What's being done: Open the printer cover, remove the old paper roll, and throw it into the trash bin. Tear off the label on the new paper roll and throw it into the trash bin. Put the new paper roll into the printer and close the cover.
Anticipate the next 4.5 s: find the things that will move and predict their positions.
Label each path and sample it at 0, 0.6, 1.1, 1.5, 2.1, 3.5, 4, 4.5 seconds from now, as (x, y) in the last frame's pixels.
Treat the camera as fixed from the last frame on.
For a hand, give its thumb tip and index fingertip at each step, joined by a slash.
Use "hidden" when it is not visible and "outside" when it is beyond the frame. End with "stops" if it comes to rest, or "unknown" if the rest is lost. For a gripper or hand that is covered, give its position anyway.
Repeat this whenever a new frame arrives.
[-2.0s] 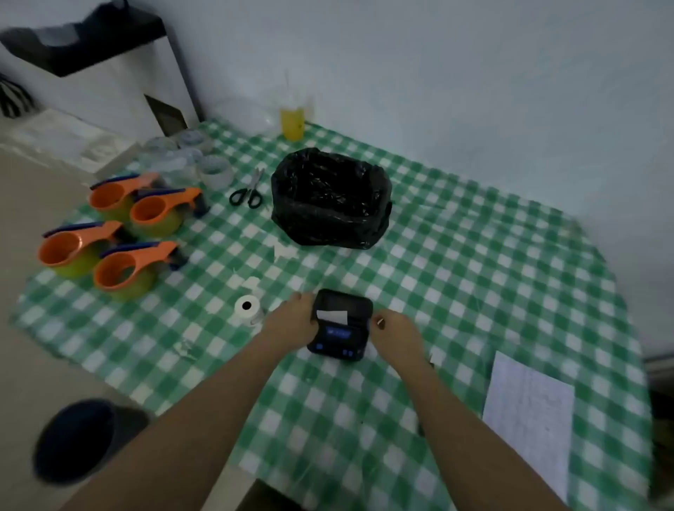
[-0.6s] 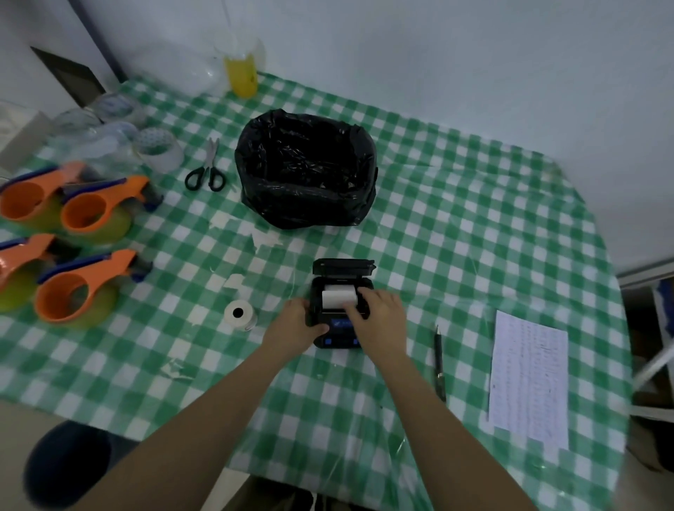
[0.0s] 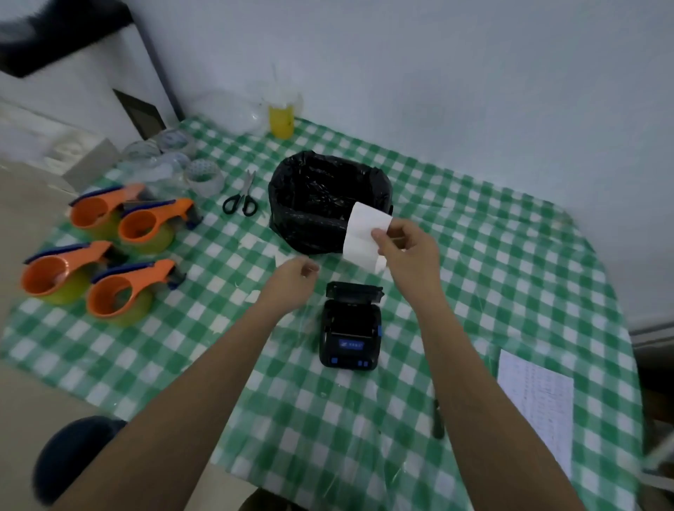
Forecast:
old white paper roll: (365, 236) (321, 197) stops
new white paper roll: (258, 324) (258, 324) (278, 308) (332, 294) (349, 289) (390, 234) (384, 253) (371, 312)
red-bordered white label: hidden hidden (289, 311) (333, 292) (345, 289) hidden hidden hidden
left hand: (315, 267)/(317, 266) (287, 289)/(272, 272) (289, 309)/(276, 294) (329, 289)/(331, 274) (343, 278)/(345, 276) (347, 211)/(343, 196) (380, 239)/(369, 253) (356, 318)/(351, 303)
right hand: (376, 231)/(376, 234) (329, 250)/(324, 242) (319, 287)/(313, 283) (345, 290)/(337, 276) (356, 290)/(357, 269) (399, 235)/(400, 235) (385, 260)/(395, 253) (382, 310)/(386, 303)

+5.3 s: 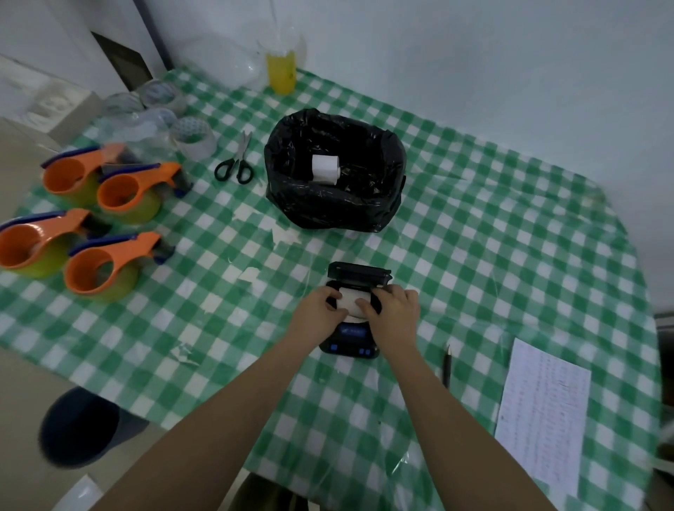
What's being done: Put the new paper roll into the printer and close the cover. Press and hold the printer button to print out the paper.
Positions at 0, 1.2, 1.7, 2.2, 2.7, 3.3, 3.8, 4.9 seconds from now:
left hand: (347, 308)/(341, 293) (336, 287)/(333, 289) (333, 305)/(348, 300) (341, 337)/(347, 293) (339, 339)/(328, 293) (333, 346)/(332, 317) stops
right hand: (363, 300)/(373, 295) (372, 317)/(369, 318) (373, 318)/(374, 315) (362, 330)/(369, 303) (374, 328)/(390, 302) (379, 332)/(387, 310) stops

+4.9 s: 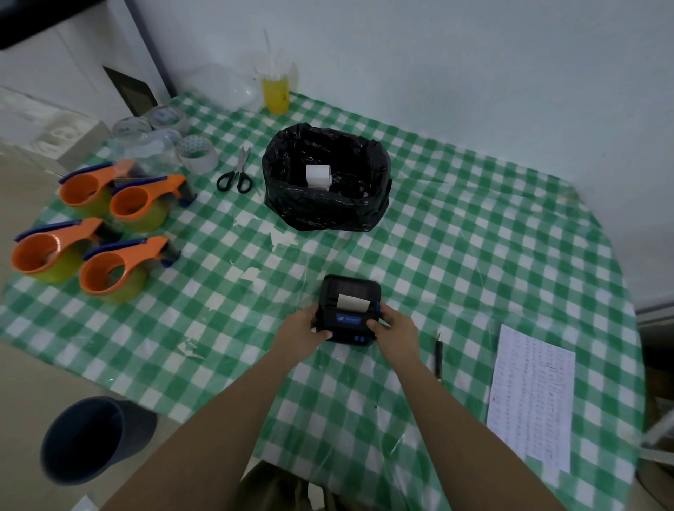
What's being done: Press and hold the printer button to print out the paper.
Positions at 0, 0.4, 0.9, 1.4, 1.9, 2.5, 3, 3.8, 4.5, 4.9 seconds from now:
right hand: (372, 321)/(379, 301) (372, 321)/(380, 301) (373, 321)/(380, 300) (372, 321)/(382, 301) (371, 321)/(377, 301) (372, 320)/(378, 300) (367, 338)/(370, 317) (364, 338)/(368, 324) stops

